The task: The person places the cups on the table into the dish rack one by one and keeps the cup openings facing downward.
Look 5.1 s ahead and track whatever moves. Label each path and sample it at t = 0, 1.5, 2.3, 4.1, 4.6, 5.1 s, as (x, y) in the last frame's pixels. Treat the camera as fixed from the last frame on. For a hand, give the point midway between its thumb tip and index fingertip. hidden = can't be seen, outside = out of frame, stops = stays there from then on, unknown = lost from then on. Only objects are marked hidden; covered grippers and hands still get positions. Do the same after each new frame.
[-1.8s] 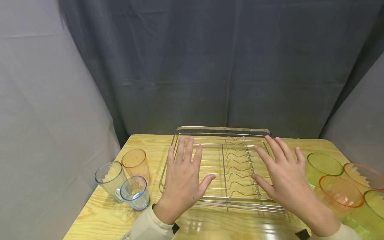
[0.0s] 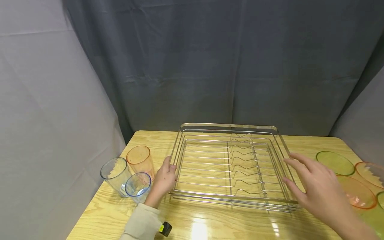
orange translucent cup: (351, 198) (351, 198) (332, 196) hidden hidden (319, 168)
right hand: (286, 169) (336, 178) (327, 186) unknown

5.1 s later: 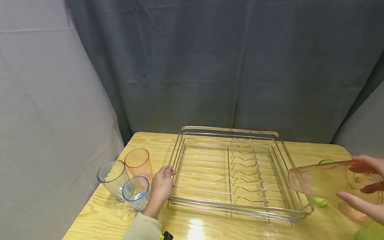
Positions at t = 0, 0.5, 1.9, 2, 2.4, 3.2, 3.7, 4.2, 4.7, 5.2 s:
orange translucent cup: (327, 180) (304, 177) (270, 180) (268, 180) (262, 181) (252, 181) (246, 179) (243, 179) (240, 180) (237, 179)
left hand: (177, 167) (177, 166) (177, 167) (177, 167) (177, 166) (178, 161) (217, 178) (226, 180) (225, 181) (221, 179)
right hand: (344, 169) (323, 168) (290, 176) (289, 177) (282, 177) (271, 178) (265, 175) (264, 174) (261, 174) (259, 174)

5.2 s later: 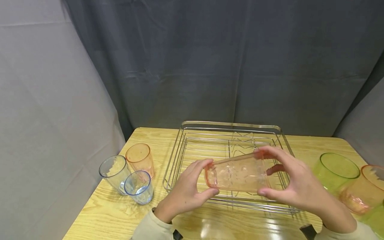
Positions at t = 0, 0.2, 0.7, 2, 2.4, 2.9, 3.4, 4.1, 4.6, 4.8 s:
orange translucent cup: (237, 173) (235, 172) (235, 172) (221, 169) (216, 168) (209, 168) (196, 163) (189, 144) (196, 135) (197, 135)
left hand: (222, 173) (218, 171) (218, 167) (207, 164) (202, 164) (196, 163) (185, 159) (184, 138) (192, 126) (196, 124)
right hand: (260, 169) (259, 170) (259, 170) (275, 166) (288, 167) (297, 165) (301, 166) stops

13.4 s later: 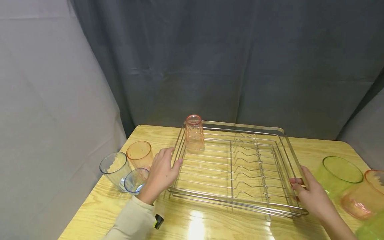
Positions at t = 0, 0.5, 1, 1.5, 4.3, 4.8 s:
green translucent cup: (335, 177) (335, 177) (335, 177) (335, 177) (330, 180) (328, 181)
right hand: (300, 170) (299, 167) (312, 162) (343, 154) (330, 171) (331, 174)

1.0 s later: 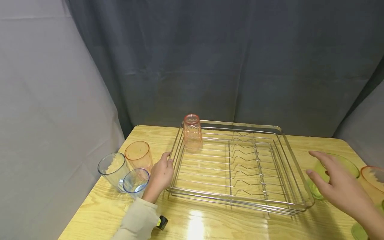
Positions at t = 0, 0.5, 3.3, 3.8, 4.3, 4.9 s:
green translucent cup: (330, 175) (330, 175) (326, 177) (325, 178) (324, 169) (345, 155)
right hand: (309, 159) (339, 151) (327, 168) (328, 171) (330, 166) (353, 150)

